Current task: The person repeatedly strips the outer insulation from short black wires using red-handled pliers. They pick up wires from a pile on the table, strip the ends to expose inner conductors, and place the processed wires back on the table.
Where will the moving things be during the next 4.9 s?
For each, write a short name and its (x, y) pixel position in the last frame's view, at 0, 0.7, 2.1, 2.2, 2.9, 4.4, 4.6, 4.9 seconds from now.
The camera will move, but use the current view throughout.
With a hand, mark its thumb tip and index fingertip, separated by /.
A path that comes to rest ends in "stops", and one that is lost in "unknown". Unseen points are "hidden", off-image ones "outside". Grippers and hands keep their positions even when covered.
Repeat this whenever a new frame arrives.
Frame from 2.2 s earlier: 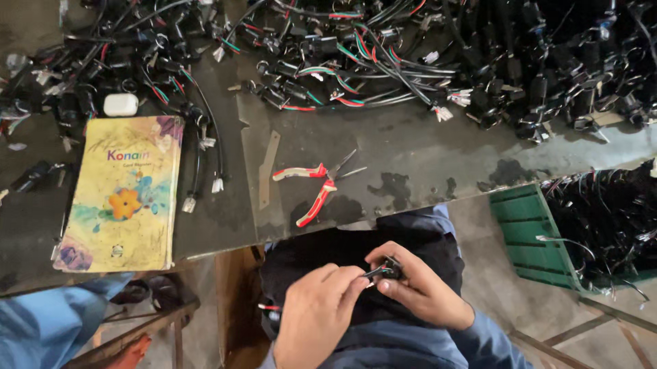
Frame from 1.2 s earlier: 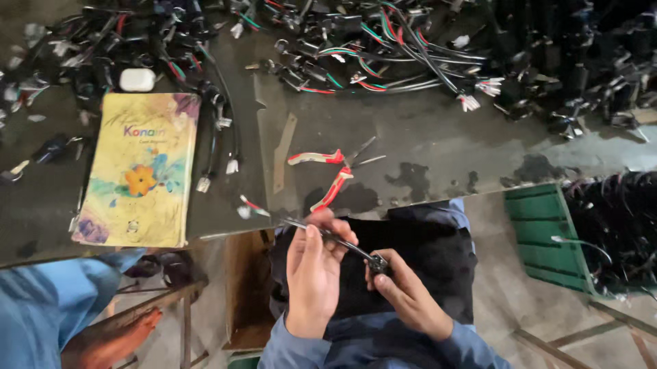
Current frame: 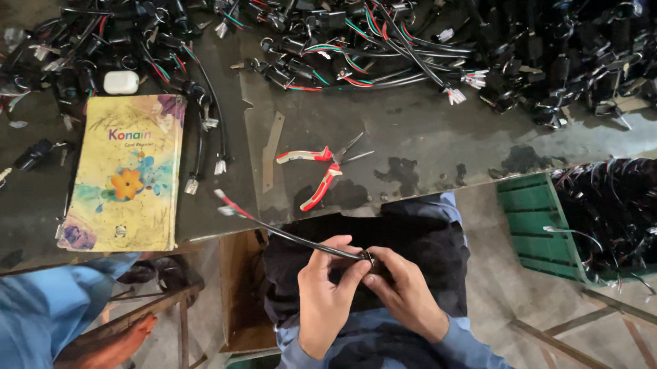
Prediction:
red-handled needle-nose pliers: (332, 162) (332, 162) (332, 162) (340, 163) (370, 275) (370, 261) (367, 266) (329, 217)
black ignition switch with cable: (308, 244) (313, 241) (424, 230) (418, 209) (325, 230) (316, 257) (334, 214) hidden
left hand: (363, 263)/(348, 238) (356, 261)/(347, 240) (363, 211)/(330, 166) (355, 186)/(327, 145) (383, 279)/(378, 262) (378, 264)/(374, 244) (373, 272)/(365, 259) (344, 221)/(329, 209)
right hand: (366, 276)/(367, 254) (366, 282)/(362, 264) (420, 262)/(407, 252) (413, 256)/(407, 239) (391, 288)/(375, 261) (394, 287)/(386, 265) (379, 259)/(383, 240) (509, 107)/(550, 84)

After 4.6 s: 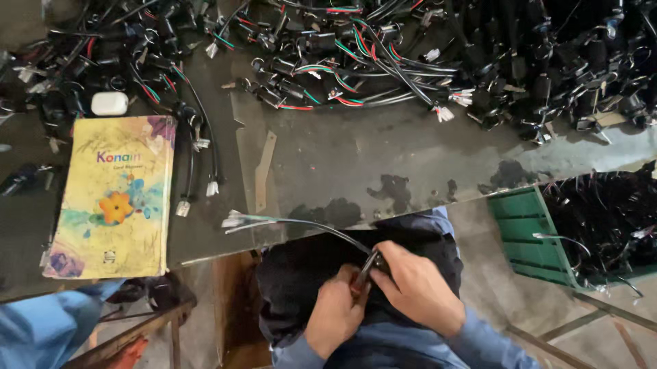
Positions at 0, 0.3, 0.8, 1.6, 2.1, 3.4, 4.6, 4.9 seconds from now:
red-handled needle-nose pliers: (360, 280) (322, 232) (336, 186) (355, 195) (350, 192) (352, 186) (358, 204) (347, 208)
bunch of black wired key switches: (347, 84) (347, 84) (357, 100) (347, 142) stops
large heap of black wired switches: (560, 67) (560, 67) (560, 67) (603, 34) (613, 32) (635, 36) stops
left hand: (366, 285)/(359, 273) (337, 236)/(321, 223) (355, 196)/(333, 181) (372, 205)/(350, 183) (367, 201)/(346, 174) (367, 196)/(346, 174) (357, 201)/(329, 187) (359, 206)/(330, 191)
right hand: (372, 273)/(376, 254) (497, 123)/(536, 101) (369, 108)/(396, 94) (474, 64)/(474, 33) (553, 54)/(549, 34) (434, 82)/(433, 70) outside outside

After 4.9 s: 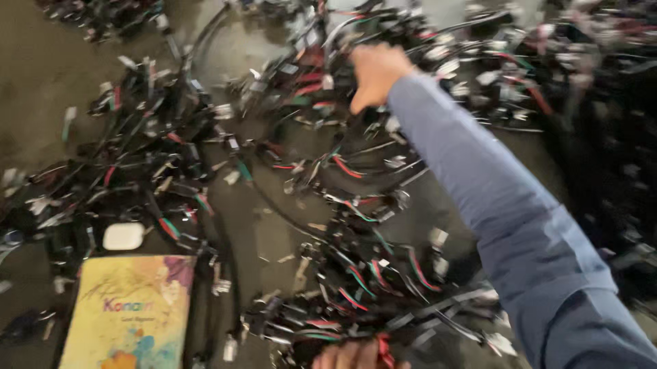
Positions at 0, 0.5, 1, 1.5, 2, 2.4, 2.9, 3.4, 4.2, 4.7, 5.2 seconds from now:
red-handled needle-nose pliers: (385, 352) (390, 356) (393, 356) (394, 308) (385, 314) stops
black ignition switch with cable: hidden hidden hidden hidden (477, 250) outside outside outside outside outside outside
bunch of black wired key switches: (375, 297) (375, 297) (390, 297) (410, 256) (402, 270) stops
tangle of black wired key switches: (339, 87) (390, 215) (401, 198) stops
left hand: (399, 351)/(365, 334) outside/(381, 345) outside/(389, 347) (385, 328)/(391, 296) (407, 268)/(414, 254) outside outside outside outside outside outside
right hand: (359, 110)/(367, 67) (397, 234)/(383, 179) (471, 351)/(449, 291) (484, 274)/(479, 229) (548, 265)/(558, 264) outside outside outside outside outside outside

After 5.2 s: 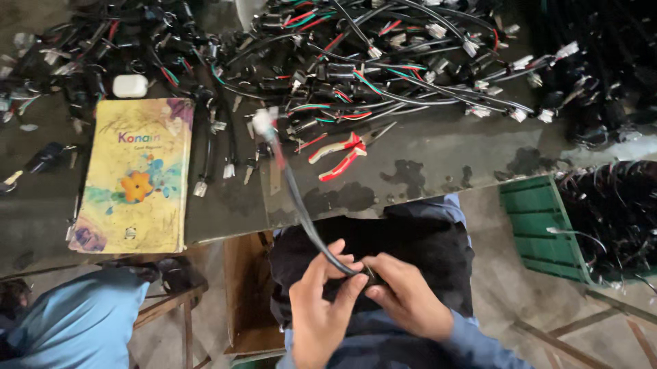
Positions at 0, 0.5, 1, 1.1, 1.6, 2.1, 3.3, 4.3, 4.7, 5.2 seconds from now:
red-handled needle-nose pliers: (355, 145) (355, 145) (355, 145) (355, 145) (355, 145) (358, 269) (362, 280) (371, 261) (346, 169) (341, 154)
black ignition switch with cable: (311, 231) (337, 226) (314, 262) (311, 267) (386, 222) (402, 214) (346, 215) (371, 210) hidden hidden
left hand: (360, 277)/(343, 251) (368, 280)/(352, 247) (369, 286)/(371, 270) (367, 293)/(371, 275) (391, 248)/(376, 218) (375, 276)/(365, 267) (368, 285)/(358, 276) (372, 263)/(362, 255) (372, 190)/(339, 159) (346, 165)/(323, 153)
right hand: (362, 292)/(358, 266) (370, 276)/(367, 260) (370, 284)/(375, 267) (377, 287)/(375, 264) (424, 277)/(407, 258) (415, 269)/(409, 252) (385, 265)/(382, 246) (407, 253)/(404, 242) (453, 138)/(488, 114) (424, 132)/(444, 90)

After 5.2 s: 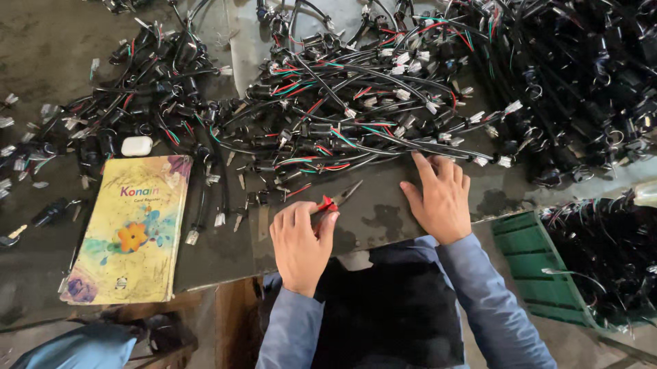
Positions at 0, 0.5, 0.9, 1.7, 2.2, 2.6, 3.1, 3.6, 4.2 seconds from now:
left hand: (335, 217)/(315, 206) (348, 239)/(321, 217) (274, 299)/(268, 294) (251, 276)/(256, 272) (246, 279)/(249, 279) (258, 279)/(258, 277) (259, 278)/(258, 275) (266, 298)/(264, 292) (256, 332)/(250, 329)
right hand: (404, 186)/(417, 152) (405, 187)/(423, 150) (404, 193)/(422, 156) (406, 272)/(409, 268) (359, 249)/(362, 228) (370, 244)/(374, 223) (377, 242)/(376, 234) (381, 250)/(376, 244) (383, 285)/(376, 265)

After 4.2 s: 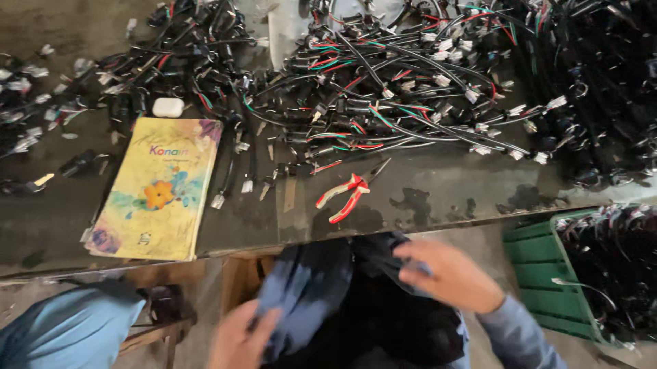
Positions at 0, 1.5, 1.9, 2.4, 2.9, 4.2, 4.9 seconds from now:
red-handled needle-nose pliers: (357, 184) (357, 184) (357, 184) (357, 184) (357, 184) (357, 184) (363, 196)
black ignition switch with cable: hidden (410, 274) (376, 254) (342, 231) (337, 236) (336, 248) (407, 196)
left hand: (267, 308)/(261, 305) (390, 313)/(387, 299) (374, 291)/(379, 300) (368, 249)/(364, 233) (374, 265)/(364, 253) (386, 286)/(391, 268) (370, 212)/(356, 191)
right hand: (405, 274)/(398, 253) (443, 233)/(426, 243) (403, 288)/(403, 274) (384, 280)/(377, 269) (383, 283)/(372, 278) (393, 288)/(392, 273) (417, 266)/(419, 246)

